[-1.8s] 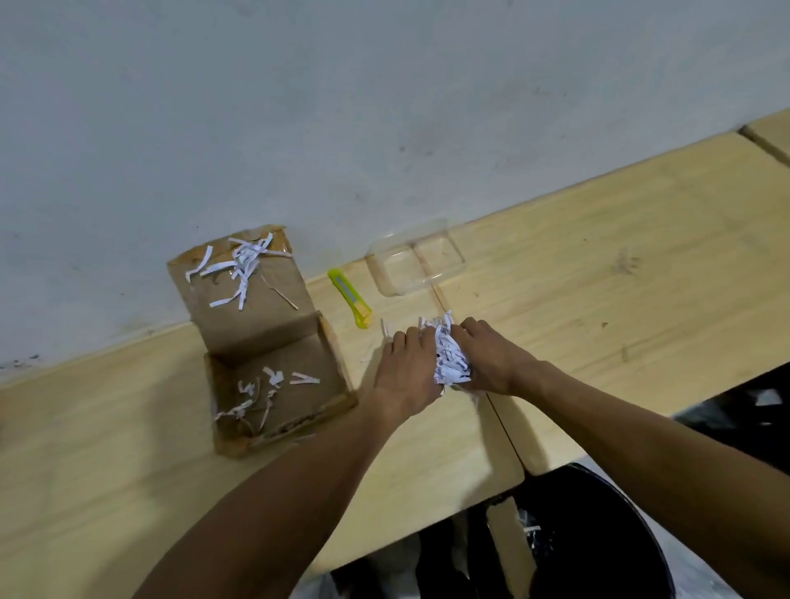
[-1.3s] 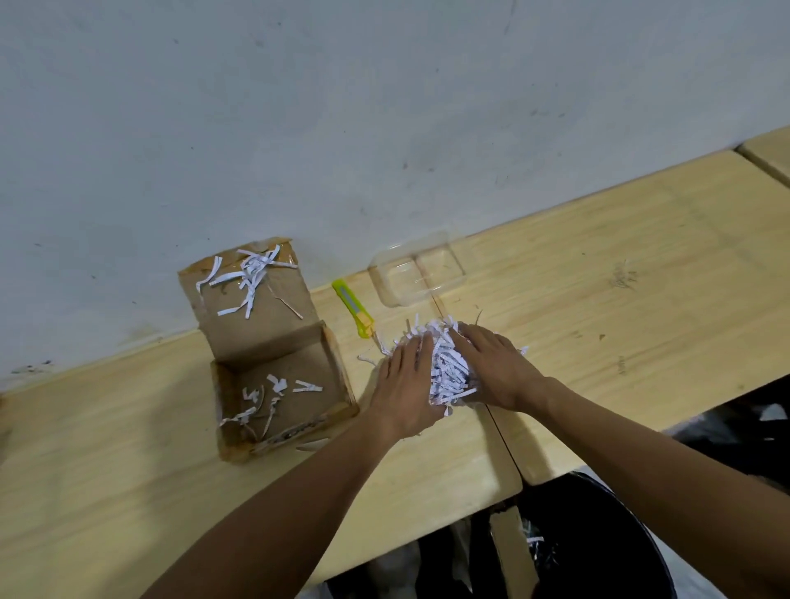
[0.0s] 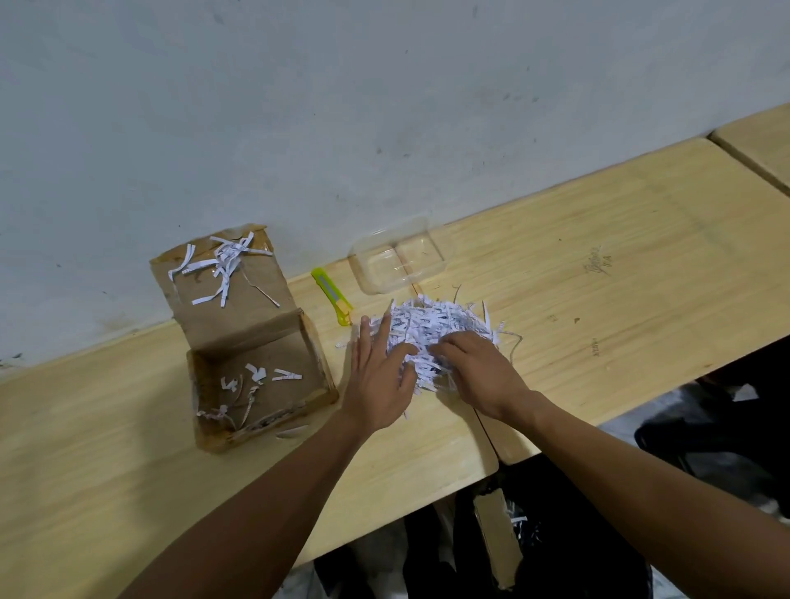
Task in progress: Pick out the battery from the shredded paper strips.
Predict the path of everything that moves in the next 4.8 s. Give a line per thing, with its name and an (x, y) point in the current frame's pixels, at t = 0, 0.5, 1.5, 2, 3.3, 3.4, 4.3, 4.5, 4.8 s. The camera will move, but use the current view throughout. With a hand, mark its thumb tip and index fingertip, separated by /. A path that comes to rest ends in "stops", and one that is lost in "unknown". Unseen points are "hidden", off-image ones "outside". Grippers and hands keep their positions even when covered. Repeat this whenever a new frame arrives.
green battery with cardboard sleeve: hidden hidden (429, 360) (429, 360) (448, 345) (456, 338) (513, 268) stops
left hand: (408, 362)/(413, 351) (402, 366)/(413, 359) (402, 357)/(408, 348) (392, 365)/(400, 358) (393, 365)/(405, 351) (393, 365)/(405, 351) (393, 365)/(407, 352) (388, 360)/(406, 344) (404, 351)/(410, 321)
right hand: (456, 371)/(437, 358) (459, 364)/(434, 349) (460, 375)/(441, 351) (443, 375)/(443, 364) (459, 338)/(462, 334) (468, 334)/(465, 327) (526, 284)/(533, 280) (486, 287)/(483, 276) (438, 341)/(428, 330)

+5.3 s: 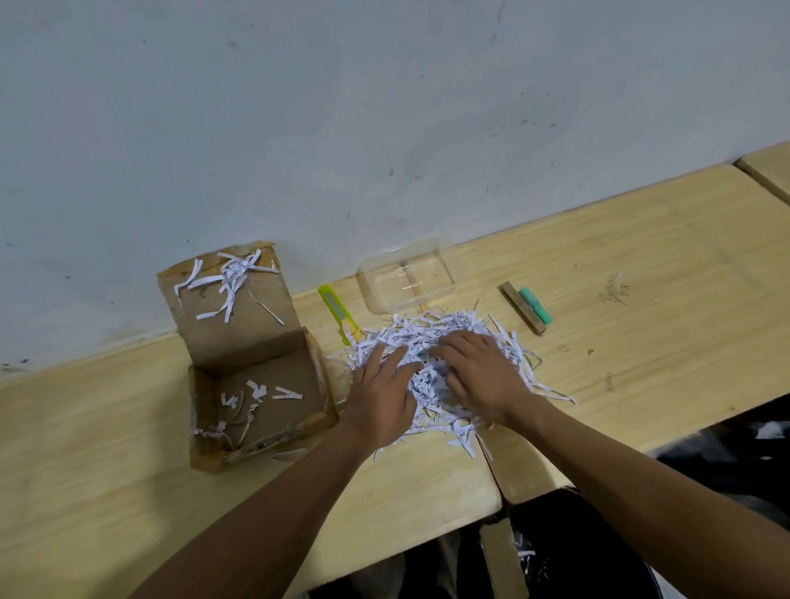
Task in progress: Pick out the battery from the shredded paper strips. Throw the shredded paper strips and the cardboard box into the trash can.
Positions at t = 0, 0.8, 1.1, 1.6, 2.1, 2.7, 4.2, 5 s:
pile of white shredded paper strips: (432, 371) (440, 370) (440, 371) (439, 380) (433, 380) (453, 377) (434, 390) (435, 383)
green patterned battery with cardboard sleeve: hidden (419, 363) (419, 363) (407, 365) (437, 330) (551, 287) (557, 301) (557, 301)
left hand: (406, 391)/(415, 370) (399, 383)/(401, 359) (405, 385)/(397, 346) (403, 388)/(390, 343) (403, 385)/(387, 340) (401, 384)/(396, 345) (425, 416)/(399, 362) (417, 366)/(423, 350)
right hand: (449, 373)/(435, 358) (449, 397)/(434, 384) (448, 397)/(443, 389) (420, 370)/(415, 346) (437, 346)/(440, 325) (559, 296)/(566, 294) (468, 390)/(458, 351) (450, 364)/(437, 344)

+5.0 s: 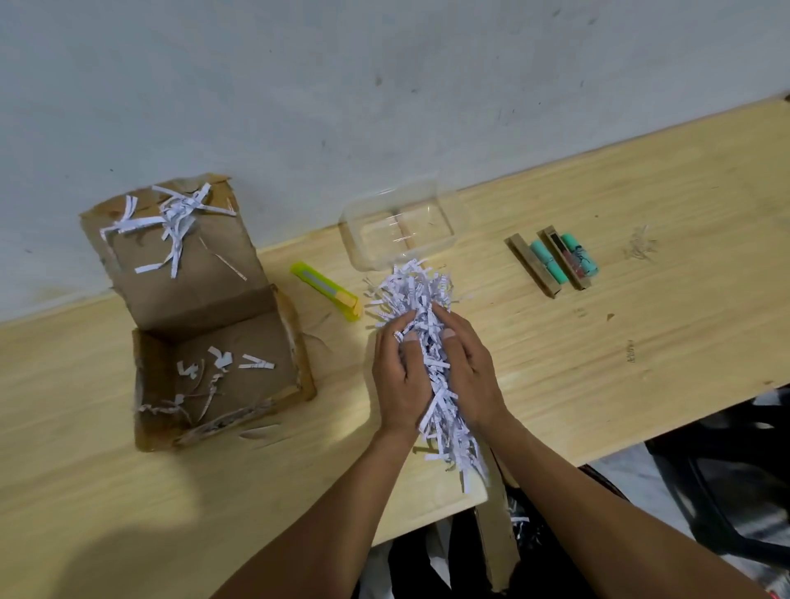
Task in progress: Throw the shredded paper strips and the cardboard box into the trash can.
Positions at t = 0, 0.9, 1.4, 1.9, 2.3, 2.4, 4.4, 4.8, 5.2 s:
pile of white shredded paper strips: (428, 352) (558, 395) (643, 577) (550, 568) (530, 545) (521, 542) stops
left hand: (408, 332)/(415, 313) (538, 427)/(552, 388) outside (555, 547)/(552, 540) (532, 535)/(543, 545) (537, 541)/(549, 547) (357, 446)/(350, 428) unknown
right hand: (447, 330)/(432, 306) (623, 430)/(596, 403) outside (595, 560)/(576, 561) (605, 533)/(583, 526) (611, 539)/(589, 527) (276, 398)/(275, 400) unknown

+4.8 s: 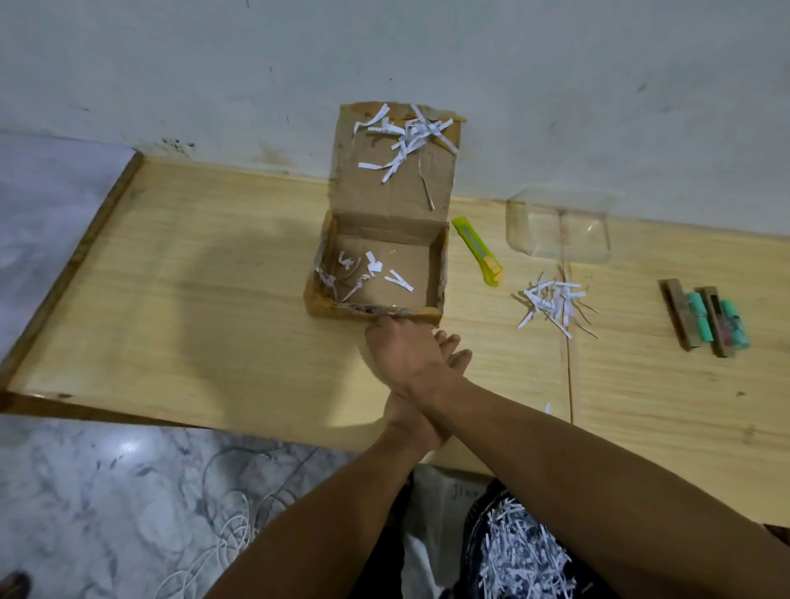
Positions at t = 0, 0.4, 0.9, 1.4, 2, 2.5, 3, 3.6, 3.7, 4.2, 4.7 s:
small clump of white paper strips: (553, 301) (553, 301) (541, 298) (521, 356) (521, 453) (589, 503) (567, 577) hidden hidden hidden hidden

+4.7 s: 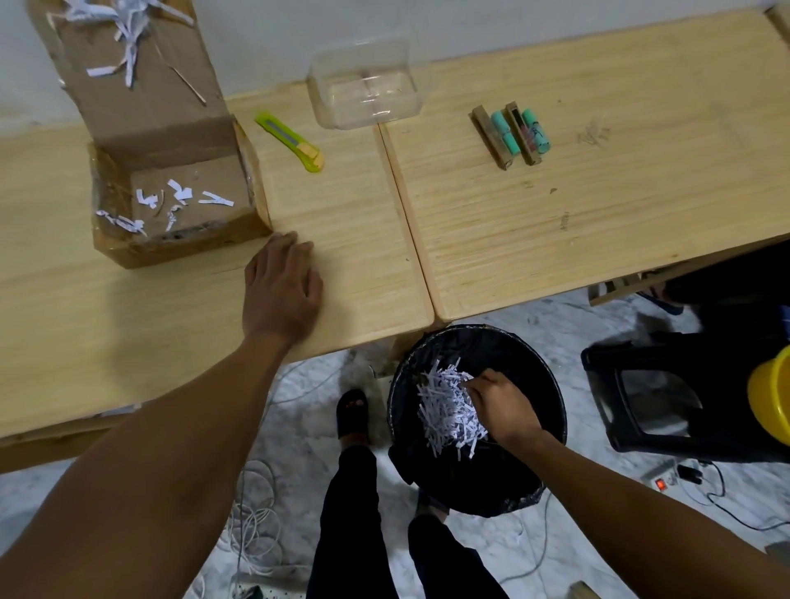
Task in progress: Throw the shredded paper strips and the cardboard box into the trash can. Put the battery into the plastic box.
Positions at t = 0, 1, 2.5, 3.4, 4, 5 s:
brown cardboard box: (167, 142) (167, 142) (198, 194) (564, 313) (495, 397) (463, 409)
left hand: (311, 272)/(305, 247) (108, 179)/(96, 144) (122, 224)/(97, 176) (514, 335)/(520, 264) (464, 412)/(462, 369) (457, 303)/(461, 275)
right hand: (471, 386)/(469, 389) (204, 86)/(212, 75) (222, 196)/(203, 146) (622, 383)/(659, 335) (540, 457)/(554, 422) (537, 317)/(543, 288)

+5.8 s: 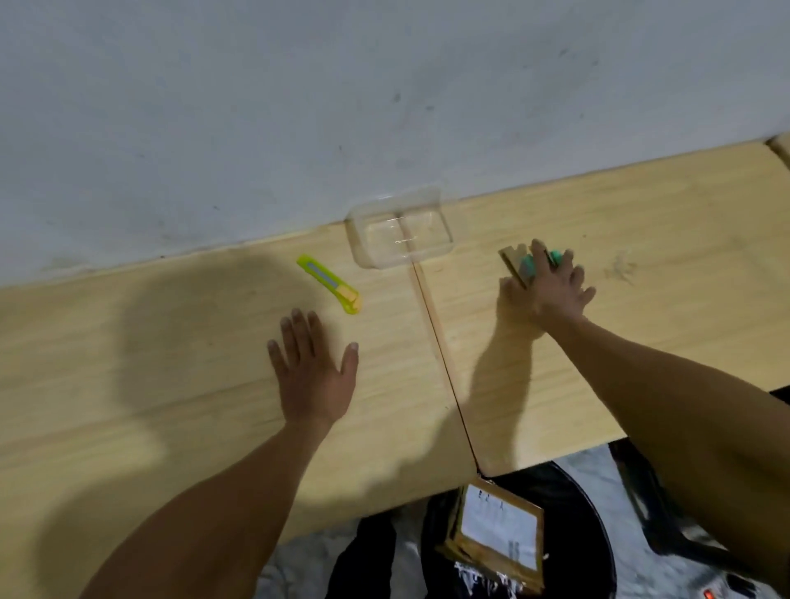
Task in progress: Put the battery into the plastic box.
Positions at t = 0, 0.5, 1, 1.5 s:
green battery with cardboard sleeve: (521, 267) (476, 225) (393, 235) (382, 233)
green patterned battery with cardboard sleeve: (551, 259) (490, 222) (400, 227) (390, 217)
right hand: (509, 278)/(535, 246) (472, 237)/(492, 191) (396, 242)/(390, 223) (386, 221)/(380, 195)

